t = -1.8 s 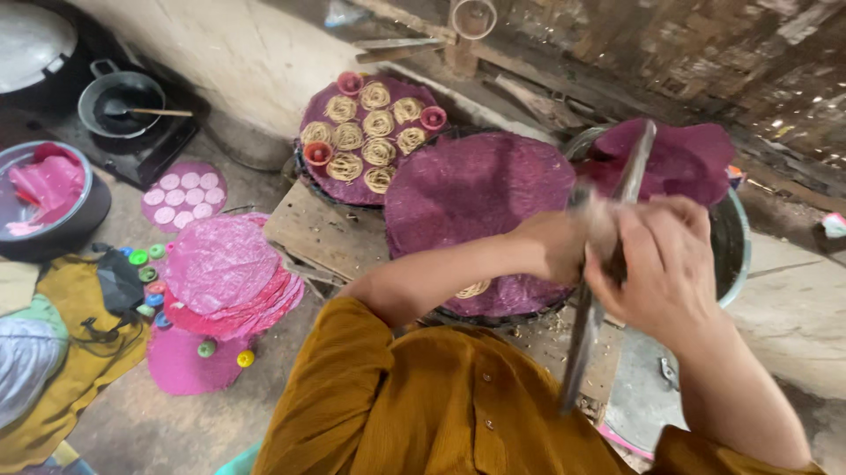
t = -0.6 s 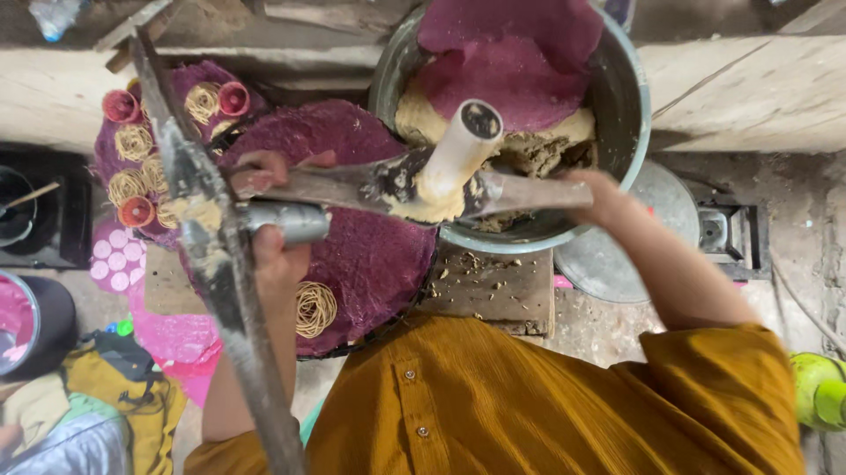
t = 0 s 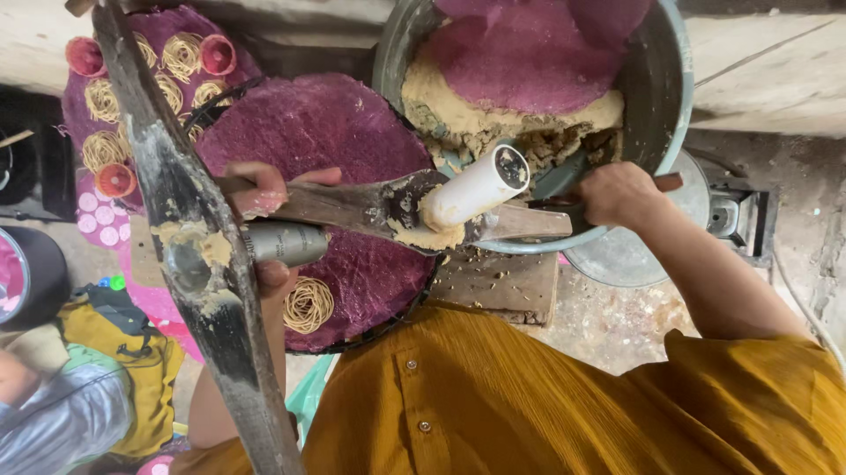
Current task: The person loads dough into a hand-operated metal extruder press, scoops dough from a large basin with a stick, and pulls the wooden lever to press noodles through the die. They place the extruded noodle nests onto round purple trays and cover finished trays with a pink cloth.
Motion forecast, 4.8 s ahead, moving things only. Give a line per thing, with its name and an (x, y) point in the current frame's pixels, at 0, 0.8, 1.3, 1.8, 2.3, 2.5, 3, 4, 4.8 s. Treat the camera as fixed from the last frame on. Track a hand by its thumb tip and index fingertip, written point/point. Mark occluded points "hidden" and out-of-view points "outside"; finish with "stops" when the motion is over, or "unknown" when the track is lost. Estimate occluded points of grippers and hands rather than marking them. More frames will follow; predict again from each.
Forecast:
dark wooden press handle with metal barrel: (201, 253) (270, 277) (488, 186) (482, 155) (479, 155) (495, 162) (490, 134) (418, 106) (292, 254)
wooden press handle with white plunger: (426, 211) (429, 293) (519, 247) (508, 240) (502, 229) (508, 239) (530, 211) (493, 199) (439, 236)
long brown dough scraper stick: (615, 193) (593, 198) (699, 204) (687, 199) (748, 169) (697, 171) (569, 160) (646, 168) (605, 264)
left hand: (285, 281)/(269, 211) (301, 270)/(337, 222) (496, 209)/(493, 166) (479, 166)/(471, 146) (485, 163)/(475, 147) (491, 170)/(484, 156) (485, 141)/(479, 118) (444, 104)/(446, 83) (334, 278)/(315, 220)
right hand: (598, 207)/(602, 211) (607, 202)/(602, 187) (718, 217)/(697, 164) (586, 188)/(553, 168) (652, 153)/(670, 124) (584, 174)/(575, 156) (583, 169)/(600, 148) (639, 175)/(645, 154) (426, 309)/(432, 161)

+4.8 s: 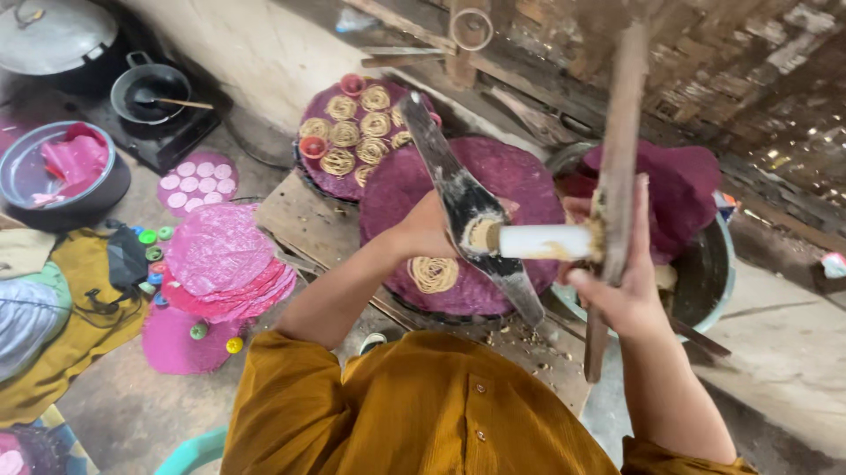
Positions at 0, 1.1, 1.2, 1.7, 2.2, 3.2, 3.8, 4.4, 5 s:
dark wooden press handle with metal barrel: (476, 224) (431, 240) (443, 230) (435, 227) (424, 203) (431, 192) (425, 180) (411, 150) (415, 171)
wooden press handle with white plunger: (608, 237) (505, 208) (497, 195) (473, 212) (470, 204) (469, 200) (449, 164) (439, 140) (445, 177)
left hand: (492, 254)/(508, 210) (381, 162)/(402, 44) (400, 134)/(416, 53) (346, 99)/(375, 108) (324, 81)/(354, 91) (350, 69)/(394, 65) (324, 49)/(367, 37) (301, 26)/(345, 3) (328, 56)/(377, 41)
right hand: (579, 279)/(619, 199) (558, 287)/(489, 277) (549, 263)/(491, 254) (523, 270)/(504, 261) (526, 284)/(516, 269) (512, 264)/(509, 249) (493, 206)/(489, 219) (485, 200)/(492, 194) (481, 230)/(486, 215)

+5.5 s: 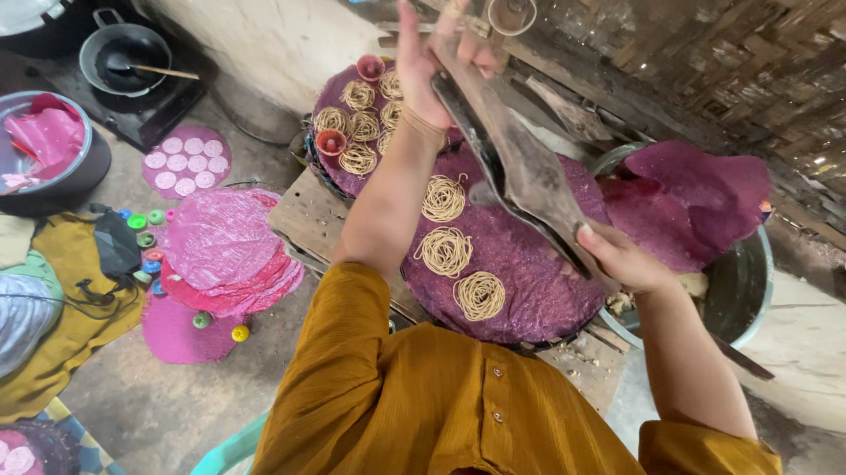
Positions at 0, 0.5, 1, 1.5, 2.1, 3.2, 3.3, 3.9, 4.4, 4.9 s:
dark wooden press handle with metal barrel: (493, 178) (510, 192) (501, 184) (496, 205) (526, 204) (660, 272) (639, 248) (629, 211) (614, 223) (626, 221)
wooden press handle with white plunger: (531, 178) (548, 193) (535, 179) (531, 215) (548, 195) (774, 352) (810, 360) (754, 264) (730, 269) (739, 262)
long brown dough scraper stick: (738, 358) (738, 358) (738, 358) (738, 358) (738, 358) (738, 358) (738, 358) (726, 361) (720, 352) (713, 345)
left hand: (396, 4)/outside (432, 46)/(484, 38) (410, 29)/(468, 13) (427, 70)/(482, 62) (468, 64)/(533, 71) (642, 271)/(640, 261) (639, 271)/(644, 258) (670, 233)/(679, 206) (663, 254)/(668, 226) (668, 250)/(687, 200)
right hand: (582, 230)/(555, 240) (592, 234)/(583, 258) (580, 233)/(579, 233) (573, 263)/(571, 257) (581, 259)/(570, 255) (830, 329)/outside outside (657, 317)/(655, 312) (669, 331)/(662, 327) (639, 338)/(632, 339)

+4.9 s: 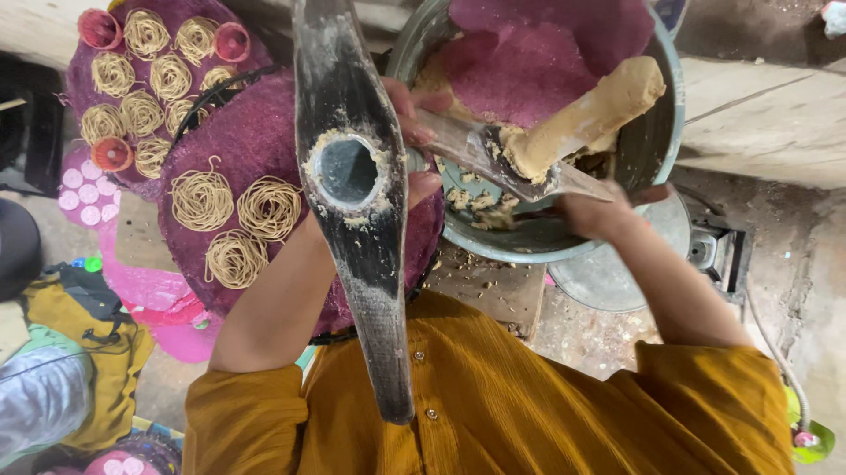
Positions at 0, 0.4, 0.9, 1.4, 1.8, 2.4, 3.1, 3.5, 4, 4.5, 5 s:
dark wooden press handle with metal barrel: (349, 172) (347, 171) (355, 171) (344, 172) (344, 170) (326, 182) (330, 183) (324, 186) (335, 185) stops
wooden press handle with white plunger: (522, 161) (522, 160) (517, 154) (509, 154) (511, 150) (503, 161) (503, 162) (500, 161) stops
long brown dough scraper stick: (628, 199) (647, 185) (643, 181) (511, 198) (607, 215) (587, 198) (512, 203) (503, 206) (609, 187) (611, 194) (580, 210)
left hand: (441, 172)/(410, 108) (442, 173)/(415, 123) (445, 168)/(413, 110) (436, 166)/(401, 105) (436, 165)/(396, 100) (424, 180)/(397, 143) (423, 179)/(382, 126) (423, 180)/(399, 148) (427, 184)/(393, 136) (422, 181)/(388, 131) (424, 182)/(390, 128)
right hand: (569, 204)/(564, 206) (591, 189)/(598, 189) (555, 190)/(565, 184) (514, 172)/(505, 146) (545, 189)/(545, 179) (506, 183)/(502, 158) (502, 183)/(497, 166) (504, 212)/(499, 207) (546, 185)/(540, 176) (524, 191)/(518, 184) (507, 198)/(504, 195)

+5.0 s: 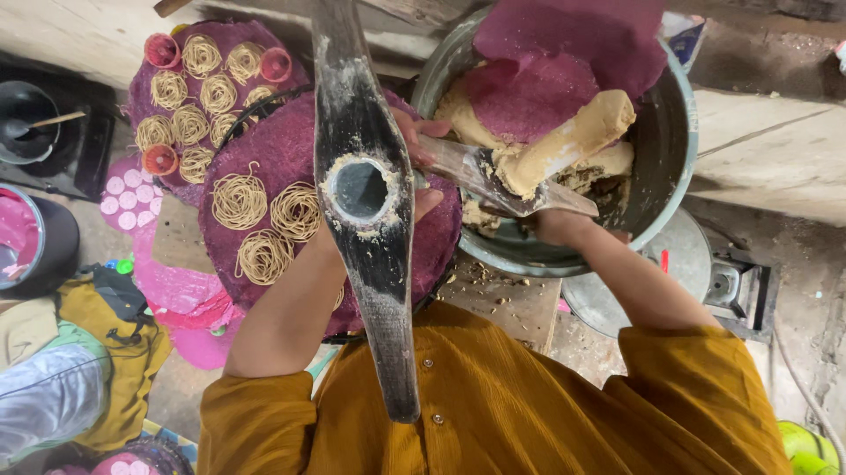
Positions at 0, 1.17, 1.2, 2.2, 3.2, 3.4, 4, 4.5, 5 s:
dark wooden press handle with metal barrel: (361, 193) (361, 190) (362, 189) (515, 197) (509, 154) (515, 159) (504, 145) (510, 150) (517, 141)
wooden press handle with white plunger: (510, 179) (515, 177) (517, 177) (529, 242) (534, 212) (540, 211) (528, 214) (497, 223) (533, 227)
long brown dough scraper stick: (595, 234) hidden hidden (677, 178) (743, 155) (752, 129) (729, 118) (681, 135) (583, 160)
left hand: (444, 193)/(416, 141) (445, 192)/(418, 141) (446, 192)/(419, 141) (524, 199)/(527, 166) (500, 164)/(495, 146) (505, 167)/(501, 148) (501, 154)/(496, 139) (505, 148)/(500, 131) (524, 148)/(509, 105)
right hand: (522, 220)/(520, 217) (485, 188)/(481, 164) (486, 190)/(482, 165) (679, 203)/(663, 166) (685, 162)/(702, 154) (636, 161)/(646, 158) (648, 132)/(667, 125) (591, 167)/(599, 152) (583, 173)/(591, 165)

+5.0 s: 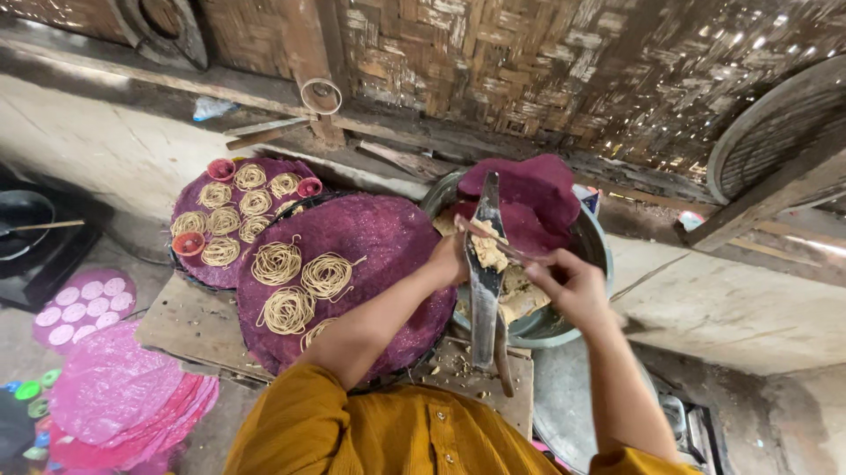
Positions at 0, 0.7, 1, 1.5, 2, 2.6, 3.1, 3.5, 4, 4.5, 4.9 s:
dark wooden press handle with metal barrel: (486, 256) (486, 262) (479, 266) (492, 287) (477, 259) (492, 269) (480, 254) (488, 266) (478, 240) (461, 233) (294, 190)
wooden press handle with white plunger: (502, 323) (501, 323) (494, 321) (494, 335) (488, 323) (501, 324) (493, 314) (473, 323) (504, 307) (490, 304) (428, 226)
long brown dough scraper stick: (535, 261) (554, 274) (551, 291) (611, 250) (616, 232) (597, 232) (621, 222) (591, 230) (575, 265) (571, 278) (544, 292)
left hand: (492, 259)/(480, 233) (483, 262)/(476, 248) (473, 260)/(468, 253) (491, 292)/(491, 267) (489, 263)/(477, 242) (489, 272)/(484, 260) (482, 257)/(475, 252) (483, 264)/(478, 258) (491, 247)/(476, 221) (471, 228)/(468, 214) (344, 176)/(349, 168)
right hand: (537, 269)/(541, 266) (545, 269)/(555, 272) (542, 296)/(550, 304) (562, 274)/(575, 264) (584, 243)/(604, 229) (527, 254)/(528, 252) (574, 235)/(589, 227) (528, 254)/(541, 248) (555, 263)/(566, 258) (564, 286)/(569, 281) (531, 293)/(540, 277)

